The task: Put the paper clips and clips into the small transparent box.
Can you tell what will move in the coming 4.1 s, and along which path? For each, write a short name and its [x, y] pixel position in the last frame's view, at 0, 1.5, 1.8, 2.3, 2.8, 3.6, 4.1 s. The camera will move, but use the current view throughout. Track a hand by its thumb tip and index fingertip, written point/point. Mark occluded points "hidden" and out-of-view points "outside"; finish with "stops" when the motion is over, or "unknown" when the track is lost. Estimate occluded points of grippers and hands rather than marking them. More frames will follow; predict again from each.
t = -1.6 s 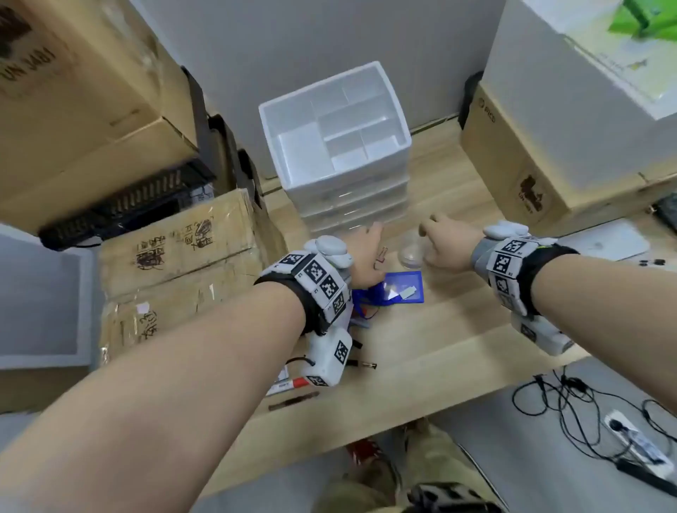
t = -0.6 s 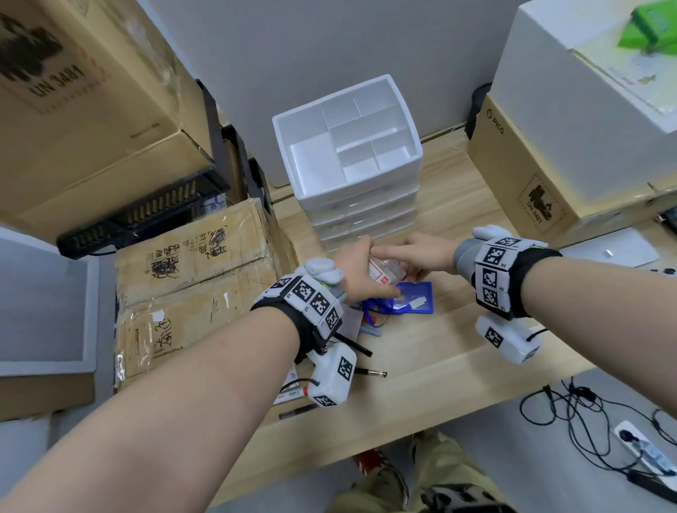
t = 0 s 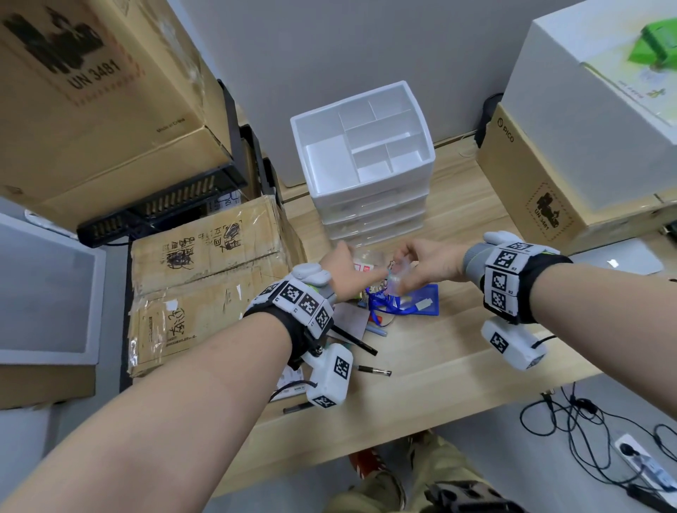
small round transparent box: [367, 265] [355, 308] [357, 306] [358, 307] [361, 305] [359, 311] [357, 310]
left hand: [390, 271]/[353, 257] [378, 318]/[347, 298] [378, 318]/[348, 297] [378, 318]/[348, 296] [381, 319]/[348, 297] [375, 327]/[344, 304] [375, 326]/[344, 304]
right hand: [400, 295]/[396, 264] [383, 293]/[377, 275] [388, 292]/[376, 276] [399, 285]/[389, 288] [389, 278]/[384, 279] [409, 285]/[397, 277] [400, 284]/[400, 283]

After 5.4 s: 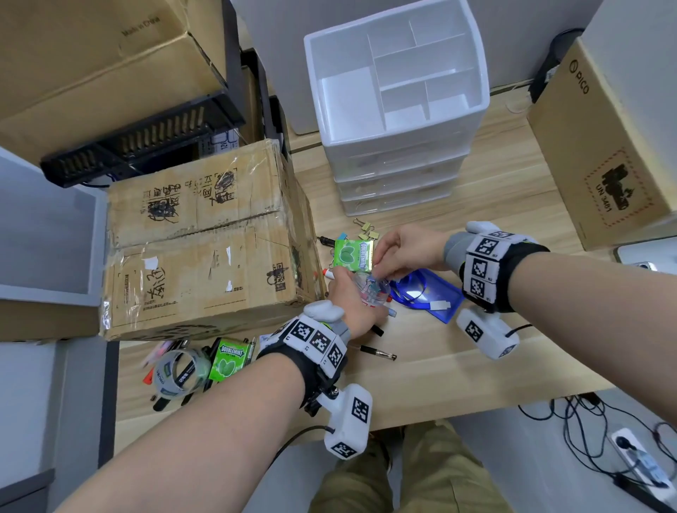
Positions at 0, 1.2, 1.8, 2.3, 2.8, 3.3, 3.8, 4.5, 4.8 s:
blue badge holder with lanyard: [429, 295] [429, 295] [429, 295] [409, 290] [397, 279] [435, 283] [447, 291] [438, 245] [438, 245]
right hand: [374, 275]/[374, 264] [402, 282]/[400, 273] [379, 296]/[377, 288] [400, 316]/[412, 269] [411, 293]/[406, 274] [422, 234]/[421, 246] [438, 234]/[432, 245] [397, 286]/[394, 250] [392, 282]/[390, 258]

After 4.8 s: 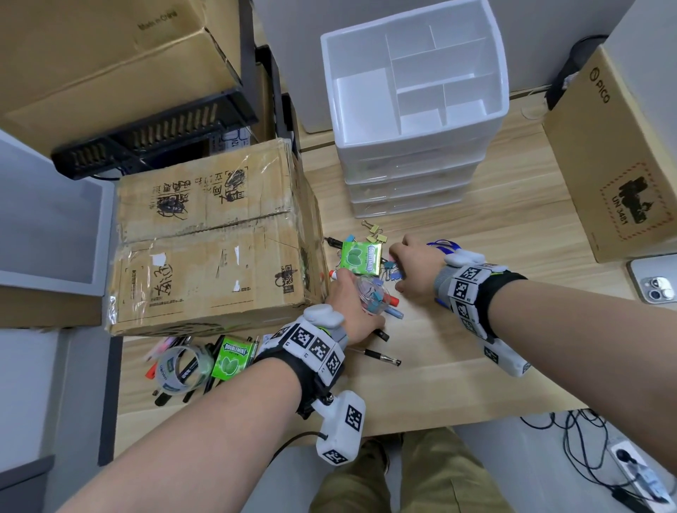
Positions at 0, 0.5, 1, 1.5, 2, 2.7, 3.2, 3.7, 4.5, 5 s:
small round transparent box: [371, 294] [371, 294] [370, 297] [371, 298] [372, 298] [370, 299] [371, 301] [368, 311] stops
bunch of colorful small clips: [390, 270] [387, 269] [390, 274] [392, 278] [390, 279] [387, 281] [380, 297] [374, 305] [367, 316] [364, 317]
left hand: [387, 320]/[356, 283] [384, 319]/[355, 283] [385, 321]/[355, 285] [385, 320]/[355, 285] [385, 321]/[356, 286] [385, 323]/[356, 288] [381, 318]/[356, 290] [381, 334]/[356, 301] [385, 337]/[356, 297] [379, 336]/[353, 296]
right hand: [399, 287]/[397, 262] [381, 278]/[396, 256] [401, 278]/[398, 267] [394, 280]/[397, 272] [405, 281]/[401, 277] [401, 288]/[402, 287] [380, 303]/[374, 299] [387, 301]/[365, 303] [391, 288]/[377, 288] [394, 294]/[393, 291]

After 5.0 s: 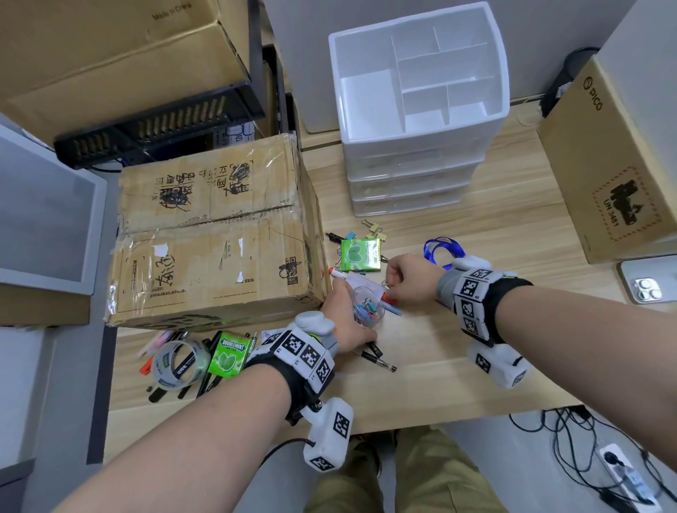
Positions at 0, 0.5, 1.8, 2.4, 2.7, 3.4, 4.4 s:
small round transparent box: [367, 308] [368, 305] [368, 306] [368, 294] [367, 293] [367, 294] [369, 286]
green gum pack: [361, 254] [361, 253] [409, 277] [405, 281] stops
bunch of yellow binder clips: [373, 230] [373, 230] [373, 230] [371, 230] [370, 235] hidden [371, 280]
left hand: [379, 332]/[354, 292] [378, 330]/[354, 296] [378, 331]/[354, 291] [381, 319]/[356, 289] [383, 314]/[356, 284] [383, 316]/[356, 285] [384, 302]/[354, 277]
right hand: [394, 291]/[393, 287] [389, 264]/[383, 248] [423, 294]/[414, 264] [380, 247]/[378, 228] [369, 248]/[374, 230] [373, 251]/[376, 242] [368, 265]/[369, 269]

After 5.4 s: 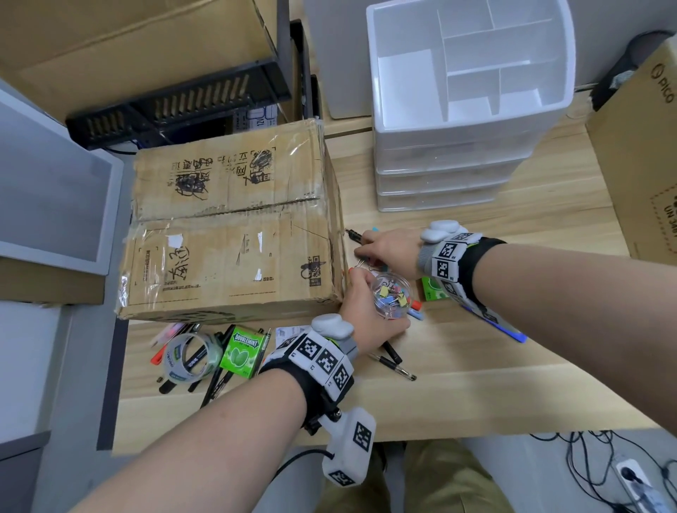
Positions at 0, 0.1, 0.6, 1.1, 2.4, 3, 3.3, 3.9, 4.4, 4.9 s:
bunch of pink and blue binder clips: [369, 261] [371, 263] [376, 264] hidden hidden [393, 286] [392, 283] stops
right hand: [387, 268]/[365, 257] [388, 267]/[369, 260] [386, 265]/[374, 260] [395, 272]/[387, 265] [406, 245]/[403, 252] [397, 249]/[385, 259] [409, 271]/[395, 274] [401, 252]/[396, 242] [380, 231]/[381, 228] [392, 238]/[391, 234]

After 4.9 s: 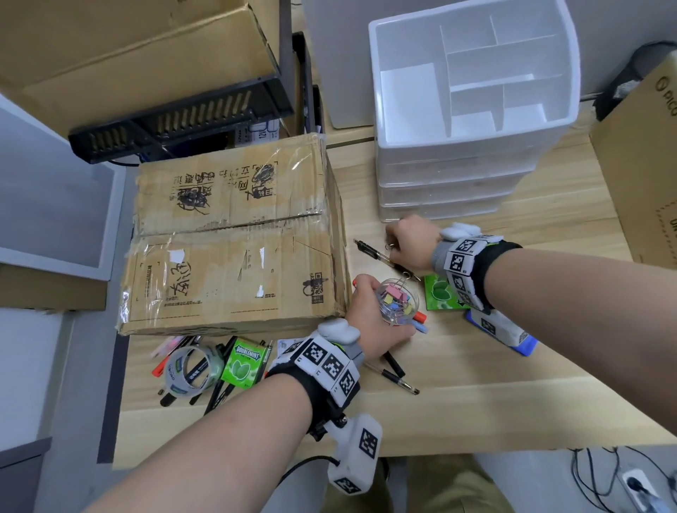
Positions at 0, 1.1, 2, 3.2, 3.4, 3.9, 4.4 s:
small round transparent box: [396, 301] [398, 297] [396, 302] [388, 358] [384, 354] [374, 368] [375, 371]
round transparent lid: hidden hidden hidden hidden hidden [399, 350] [381, 357]
bunch of pink and blue binder clips: [394, 293] hidden [395, 296] [388, 351] [383, 344] [375, 362] hidden
left hand: [415, 327]/[379, 293] [421, 321]/[381, 285] [418, 325]/[379, 292] [412, 391]/[377, 343] [404, 381]/[368, 338] [391, 402]/[365, 355] [392, 404]/[370, 357]
right hand: [395, 250]/[393, 245] [406, 283]/[394, 281] [410, 296]/[414, 284] [390, 344]/[391, 372] [382, 339]/[383, 369] [379, 341]/[380, 354] [366, 375]/[375, 346]

